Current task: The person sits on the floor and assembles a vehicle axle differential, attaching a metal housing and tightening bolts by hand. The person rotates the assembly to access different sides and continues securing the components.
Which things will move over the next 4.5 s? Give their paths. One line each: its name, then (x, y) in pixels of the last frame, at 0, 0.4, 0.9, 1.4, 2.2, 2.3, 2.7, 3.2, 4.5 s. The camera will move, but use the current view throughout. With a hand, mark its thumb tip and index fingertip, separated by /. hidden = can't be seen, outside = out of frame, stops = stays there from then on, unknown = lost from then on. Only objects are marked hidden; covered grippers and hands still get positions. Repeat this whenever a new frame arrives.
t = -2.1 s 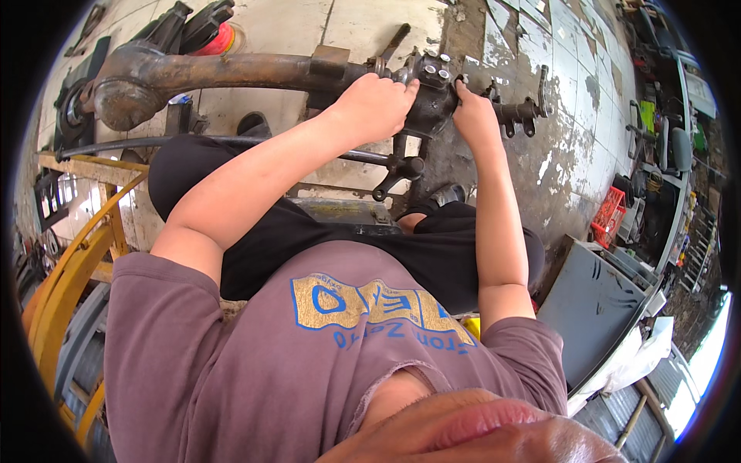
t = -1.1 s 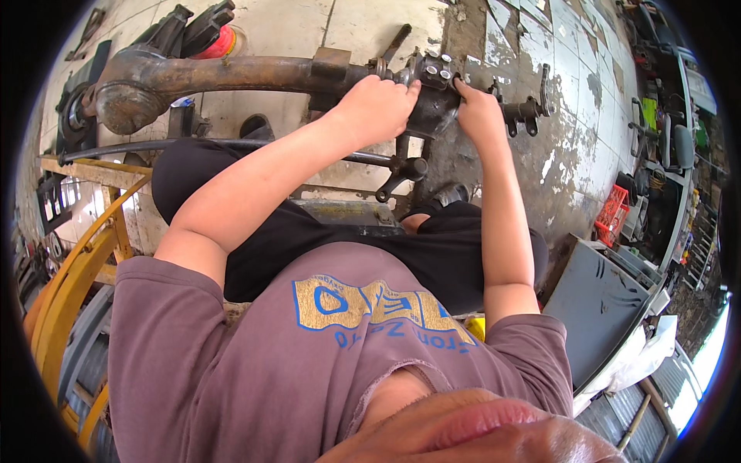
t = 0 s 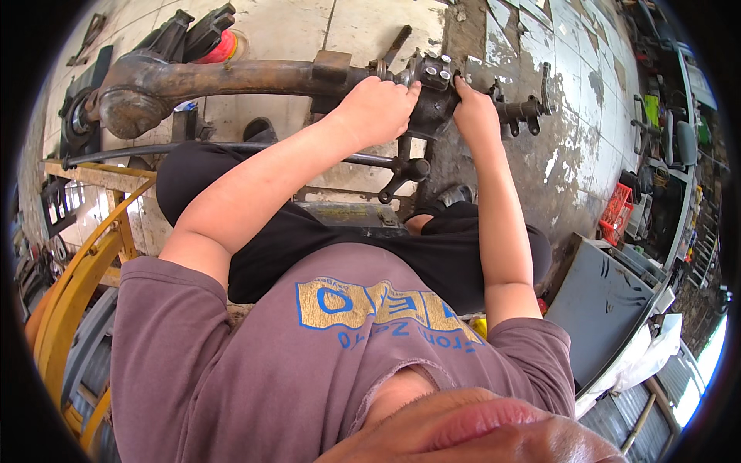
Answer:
dark sandpaper sheet: (457, 80) (465, 79) (467, 89) (461, 98) (452, 103) (460, 86) (450, 82) (423, 102) (415, 106)
left hand: (401, 119)/(412, 87) (400, 120)/(412, 87) (396, 121)/(407, 84) (394, 119)/(403, 81) (393, 119)/(402, 81) (393, 119)/(403, 80) (395, 117)/(404, 78) (415, 114)/(429, 83) (412, 117)/(402, 103)
right hand: (463, 100)/(453, 77) (466, 105)/(461, 78) (468, 110)/(468, 93) (464, 115)/(462, 99) (456, 115)/(453, 110) (461, 108)/(457, 99) (457, 102)/(455, 88) (441, 124)/(425, 100) (425, 122)/(423, 109)

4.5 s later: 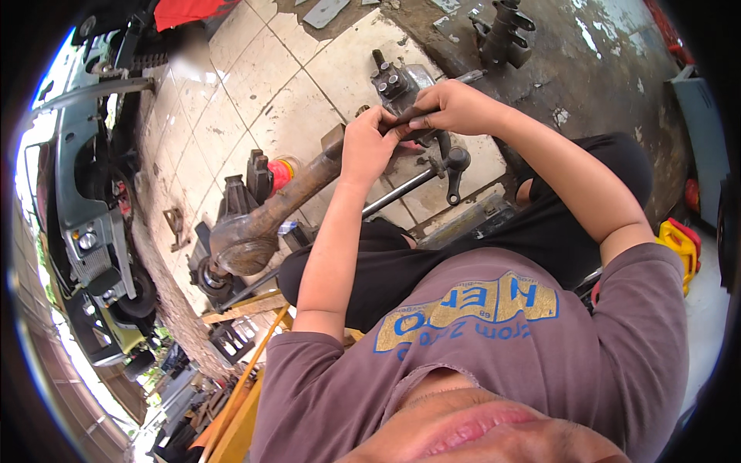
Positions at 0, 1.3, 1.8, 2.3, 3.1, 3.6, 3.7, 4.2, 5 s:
dark sandpaper sheet: (403, 119) hidden hidden hidden hidden hidden hidden hidden (409, 62)
left hand: (410, 128)/(396, 124) (404, 122)/(396, 107) stops
right hand: (416, 124)/(410, 115) (428, 90)/(423, 69) (418, 95)/(424, 64) (411, 90)/(418, 62) (415, 95)/(423, 64) (414, 98)/(420, 67) (414, 98)/(420, 68) (415, 95)/(423, 63) (411, 91)/(423, 66)

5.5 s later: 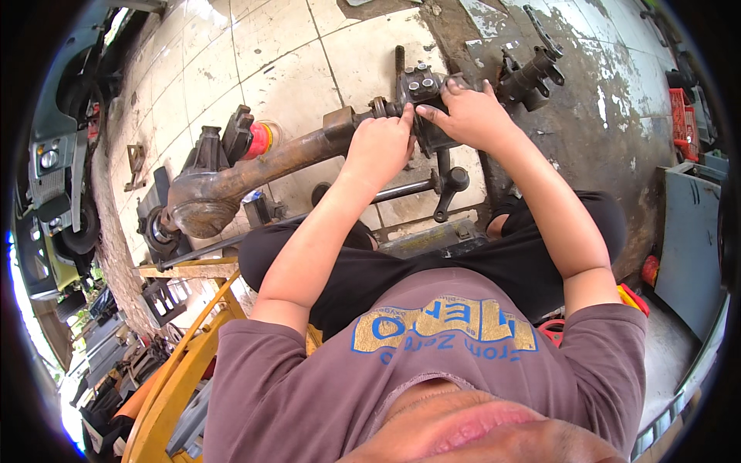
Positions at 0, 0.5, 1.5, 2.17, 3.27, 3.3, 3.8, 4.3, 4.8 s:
right hand: (423, 111)/(449, 85) (429, 103)/(451, 87) (430, 104)/(448, 75) (440, 89)/(449, 85) (446, 94)/(453, 77) (445, 92)/(452, 75) (445, 90)/(452, 76) stops

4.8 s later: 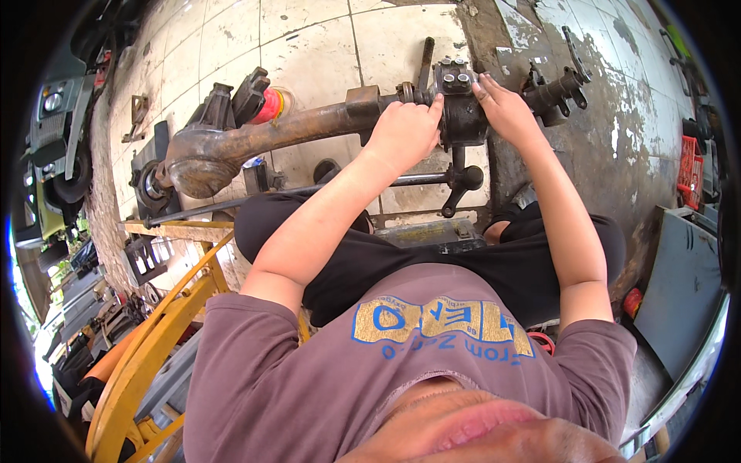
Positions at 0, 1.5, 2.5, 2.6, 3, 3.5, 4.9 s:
dark sandpaper sheet: hidden hidden hidden hidden (485, 83) (484, 138) (444, 163)
left hand: (435, 134)/(438, 102) (434, 135)/(436, 101) (436, 133)/(439, 101) (436, 133)/(440, 102) (434, 128)/(439, 99) (437, 152)/(435, 123) (429, 182)/(435, 155)
right hand: (473, 87)/(481, 77) (469, 89)/(477, 78) (476, 87)/(484, 79) (476, 89)/(483, 78) (484, 97)/(482, 77) (501, 151)/(484, 125) (452, 162)/(451, 149)

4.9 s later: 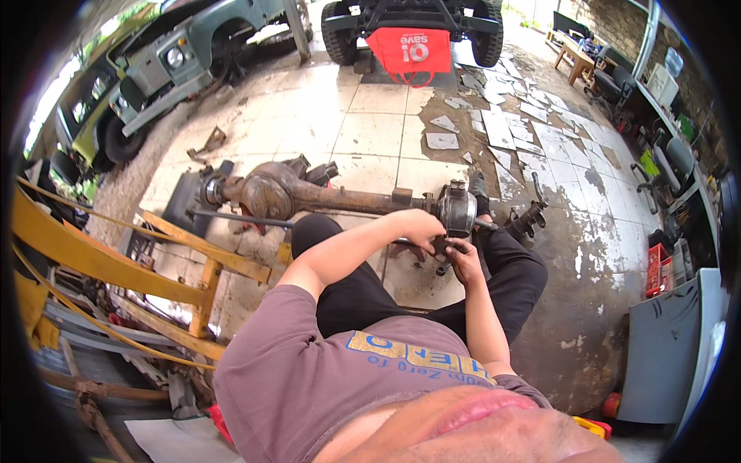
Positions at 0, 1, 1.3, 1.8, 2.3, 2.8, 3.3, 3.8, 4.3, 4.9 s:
dark sandpaper sheet: (441, 245) (440, 244) (449, 240) (456, 238) (452, 238) (435, 248) (444, 249) (446, 256) (439, 256) (440, 252)
left hand: (430, 253)/(436, 238) (430, 247)/(443, 243) (434, 243)/(452, 243) (451, 235)/(460, 234) (442, 237)/(440, 234) (425, 248)/(422, 243) (436, 252)/(439, 240) (435, 252)/(442, 243) stops

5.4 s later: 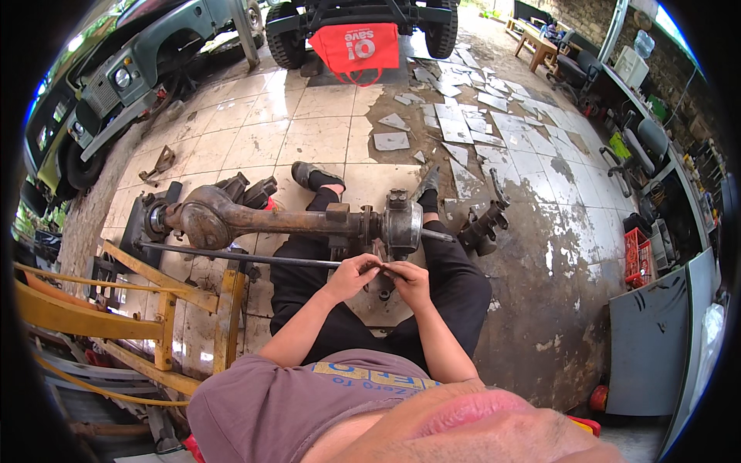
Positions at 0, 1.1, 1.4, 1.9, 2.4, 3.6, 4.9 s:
dark sandpaper sheet: (381, 271) (383, 269) (378, 278) (371, 258) (376, 270) (372, 231) (381, 253)
left hand: (377, 270)/(380, 265) (366, 268)/(363, 262) (370, 281)/(372, 268) (363, 259)/(362, 247) (366, 272)/(370, 258) (370, 238)/(371, 227) (378, 253)/(380, 247)
right hand: (388, 273)/(386, 264) (385, 276)/(382, 262) (379, 286)/(375, 274) (378, 277)/(379, 259) (387, 277)/(386, 261) (412, 232)/(415, 215) (409, 234)/(413, 217)

